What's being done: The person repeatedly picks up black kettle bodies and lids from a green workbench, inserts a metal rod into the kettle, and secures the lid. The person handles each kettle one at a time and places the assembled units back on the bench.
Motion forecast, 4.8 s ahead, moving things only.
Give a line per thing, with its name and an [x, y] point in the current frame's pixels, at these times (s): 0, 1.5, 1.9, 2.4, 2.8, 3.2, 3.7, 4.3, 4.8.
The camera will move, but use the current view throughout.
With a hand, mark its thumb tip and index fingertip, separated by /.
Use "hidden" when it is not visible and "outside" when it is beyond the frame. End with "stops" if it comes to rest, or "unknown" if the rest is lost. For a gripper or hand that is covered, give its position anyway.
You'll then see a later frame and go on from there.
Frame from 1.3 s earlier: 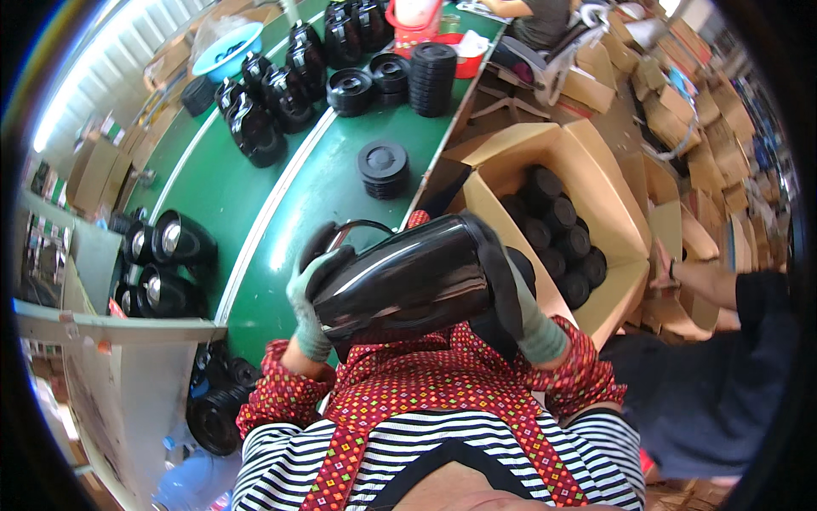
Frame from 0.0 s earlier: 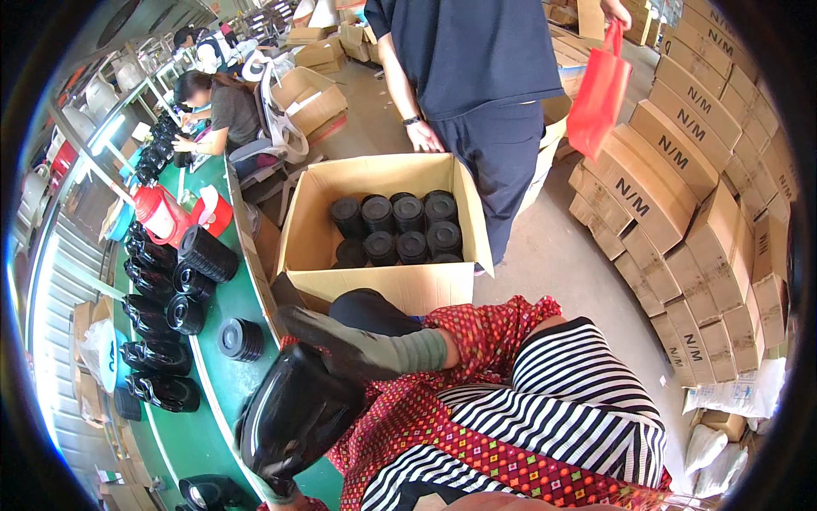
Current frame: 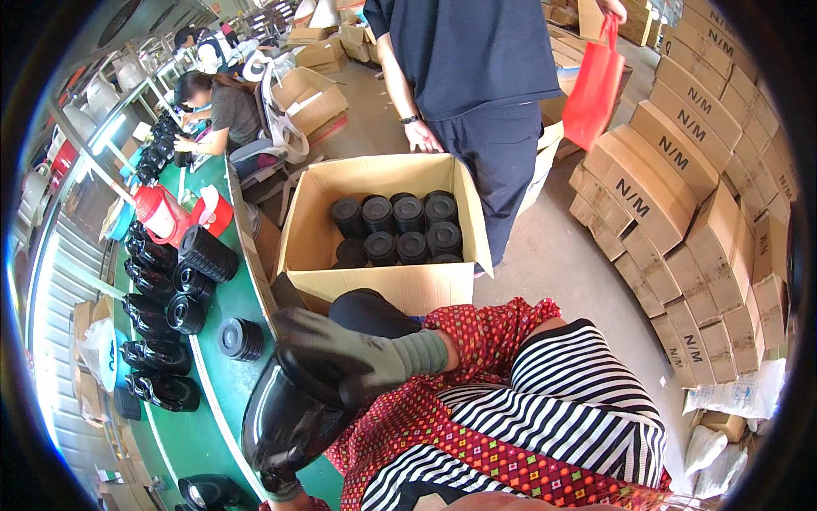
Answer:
glossy black kettle body: [294, 415] [290, 380] [292, 404] [303, 397] [350, 348] [354, 381] [328, 374] stops
metal T-handle rod tool: hidden hidden [263, 429] [263, 429] [263, 429] [274, 418] [243, 363] [258, 347] [273, 332]
round black lid: [313, 370] [338, 319] [300, 368] [302, 351] [335, 299] [316, 352] [284, 361] stops
left hand: [248, 424]/[237, 406] [237, 424]/[254, 377] [284, 385]/[289, 357] [309, 385]/[309, 357] [378, 413]/[374, 400] [299, 432]/[261, 427] [262, 395]/[250, 379] [317, 340]/[305, 305] [341, 344]/[335, 313]
right hand: [321, 378]/[286, 336] [319, 311]/[299, 301] [342, 404]/[268, 344] [304, 372]/[271, 336] [325, 296]/[320, 301] [293, 353]/[309, 345] [283, 339]/[256, 323] [298, 329]/[289, 332] [288, 352]/[295, 352]

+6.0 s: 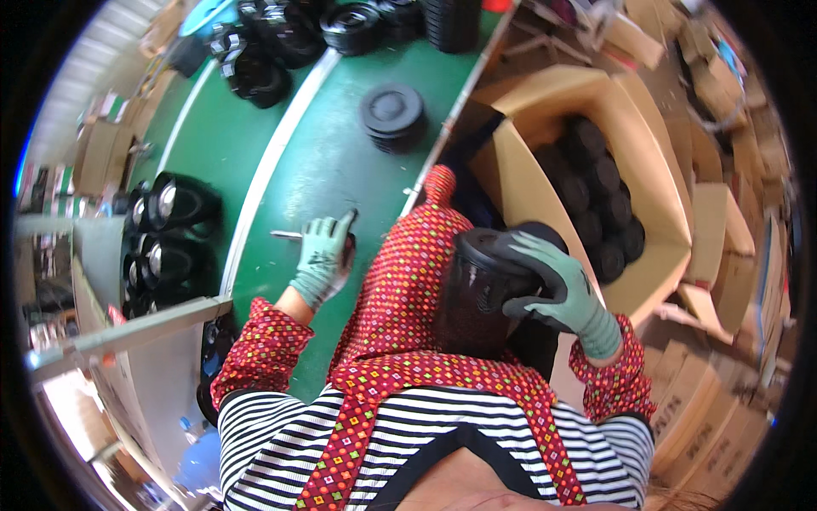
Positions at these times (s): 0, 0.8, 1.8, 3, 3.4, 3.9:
glossy black kettle body: [480, 300] [262, 162] [216, 85] stops
glossy black kettle body: [183, 202] [183, 202] [181, 191] [454, 254] [345, 259] [347, 247]
round black lid: [391, 107] [391, 107] [391, 107] [391, 107] [393, 111] [391, 135]
left hand: [345, 245]/[352, 209] [240, 208]/[255, 197] [207, 182]/[172, 183] [367, 256]/[360, 197] [342, 283]/[347, 235] [339, 262]/[357, 229]
right hand: [507, 316]/[504, 246] [396, 182]/[388, 163] [371, 232]/[361, 211] [512, 241]/[486, 221] [380, 150]/[385, 95] [383, 174]/[387, 103]

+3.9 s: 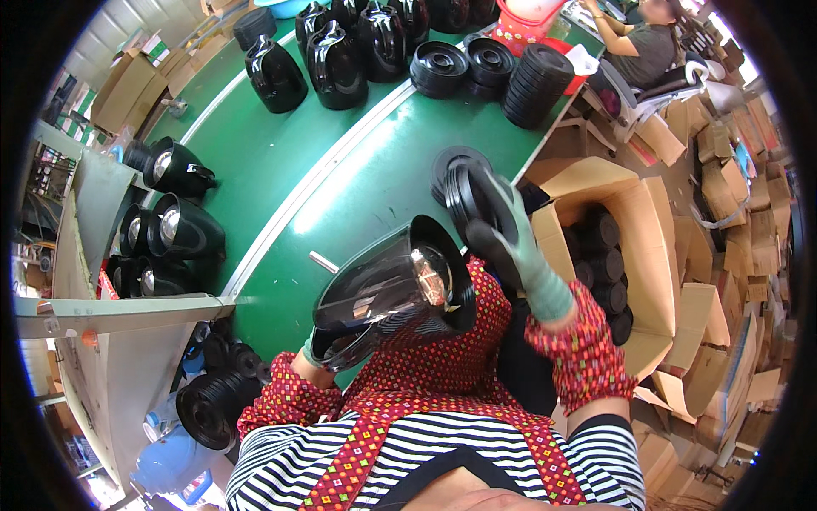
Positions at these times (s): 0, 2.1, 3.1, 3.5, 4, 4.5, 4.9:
glossy black kettle body: [389, 291] [522, 375] [528, 330] [505, 380] [517, 387] [592, 352] [592, 352]
metal T-handle rod tool: [325, 263] [325, 263] [325, 263] [362, 293] [388, 265] [567, 310] [560, 304]
round black lid: [470, 198] [557, 358] [562, 269] [514, 316] [513, 336] [561, 356] [507, 323]
left hand: [382, 306]/[400, 275] [451, 341]/[456, 296] [464, 354]/[478, 327] [384, 340]/[400, 290] [356, 284]/[375, 257] [571, 378]/[599, 315] [593, 365]/[600, 330]
right hand: [464, 238]/[477, 167] [579, 329]/[544, 298] [574, 306]/[582, 270] [552, 290]/[528, 312] [524, 302]/[522, 300] [531, 278]/[532, 263] [512, 287]/[502, 275]

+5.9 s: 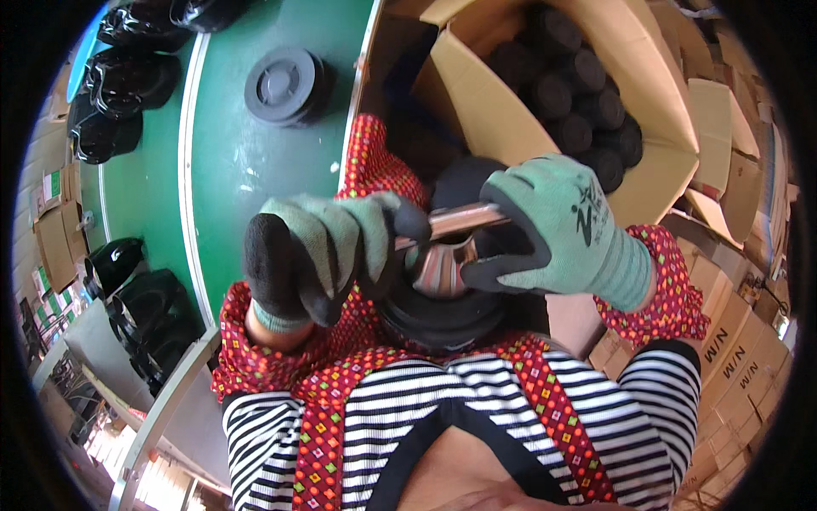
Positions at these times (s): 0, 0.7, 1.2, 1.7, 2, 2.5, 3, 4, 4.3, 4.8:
metal T-handle rod tool: [447, 227] [424, 215] [434, 223] [443, 230] [438, 223] [424, 240] [420, 228] [434, 228] [399, 225] [452, 238]
round black lid: [443, 310] [390, 271] [416, 288] [446, 307] [467, 307] [387, 264] [436, 306] [418, 297] [396, 285] [455, 300]
left hand: [224, 221]/[312, 307] [524, 345]/[569, 277] [489, 423]/[524, 321] [308, 356]/[343, 350] [356, 331]/[388, 337] [517, 393]/[547, 336] [265, 301]/[317, 326] [426, 205]/[410, 191] [391, 197]/[407, 168] [417, 268]/[429, 228]
right hand: [482, 277]/[493, 190] [409, 205]/[386, 192] [414, 209]/[386, 191] [459, 267]/[449, 191] [460, 240]/[460, 188] [434, 220]/[408, 186] [450, 238]/[454, 186] [456, 264]/[470, 178] [451, 260]/[432, 181] [455, 153]/[424, 137]

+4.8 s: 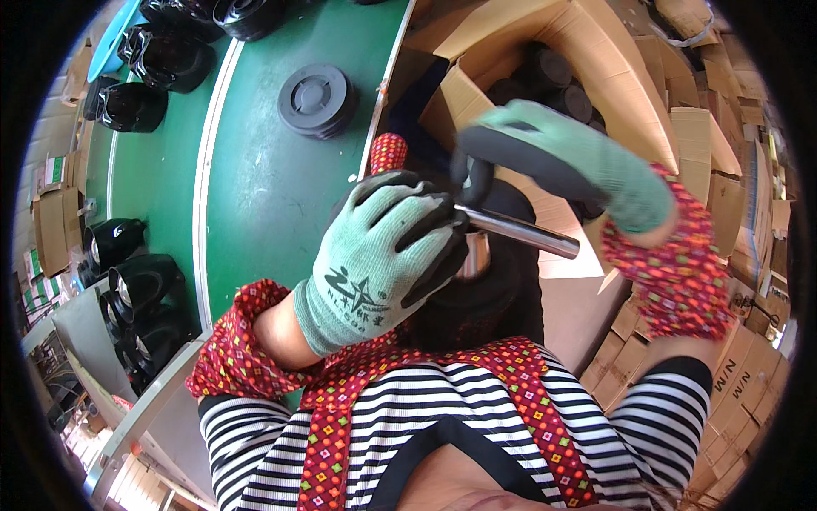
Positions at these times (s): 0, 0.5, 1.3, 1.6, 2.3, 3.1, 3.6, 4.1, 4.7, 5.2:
glossy black kettle body: [460, 326] hidden hidden [453, 312] [356, 215] [154, 117] stops
glossy black kettle body: [146, 285] [146, 285] [146, 285] [146, 285] [146, 285] [146, 285] [137, 270] [311, 272] [321, 254] [317, 245]
metal T-handle rod tool: [483, 224] [483, 229] [485, 238] [303, 200] [243, 274] stops
round black lid: [475, 287] hidden hidden [458, 249] [373, 128] hidden hidden hidden hidden hidden
left hand: [441, 262]/[455, 225] [531, 290]/[575, 224] [513, 300]/[542, 246] [343, 188]/[347, 151] [362, 331]/[306, 267] [155, 172]/[125, 193] [163, 267]/[145, 275] [311, 335]/[284, 320] [304, 255]/[316, 220] [284, 252]/[302, 225]
right hand: [476, 167]/[448, 155] [388, 213]/[349, 190] [435, 179]/[414, 169] [498, 304]/[470, 210] [431, 100]/[393, 105] [327, 232]/[319, 224] [321, 229]/[312, 213] [339, 239]/[319, 191] [346, 152]/[317, 152] [308, 128]/[295, 70]

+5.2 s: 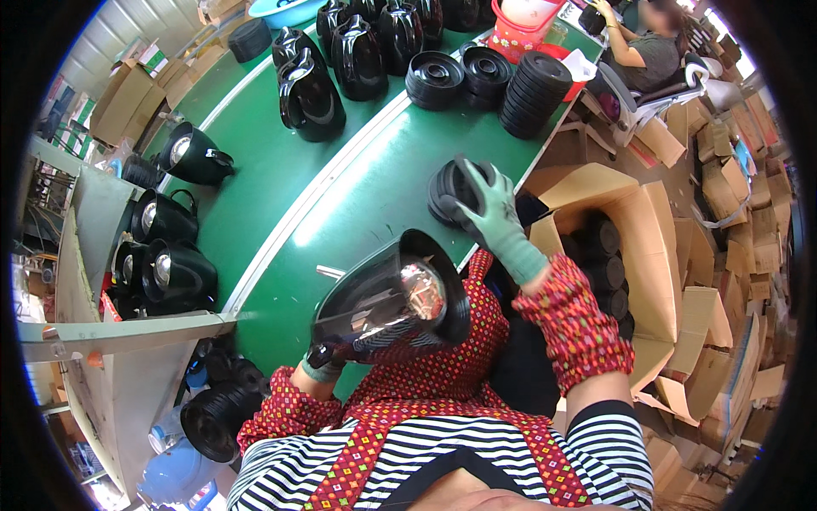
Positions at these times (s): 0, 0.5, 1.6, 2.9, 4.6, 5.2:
glossy black kettle body: [389, 301] [449, 340] [471, 383] [457, 392] [489, 395] [496, 399]
round black lid: [457, 187] [532, 333] [557, 387] [535, 424] [551, 384] [575, 415]
left hand: [356, 291]/[382, 278] [427, 348]/[448, 320] [428, 367]/[428, 313] [440, 372]/[457, 336] [434, 373]/[430, 329] [427, 375]/[428, 324]
right hand: [446, 208]/[461, 158] [524, 385]/[540, 292] [537, 427]/[566, 350] [496, 466]/[557, 394] [564, 357]/[529, 321] [597, 431]/[596, 365]

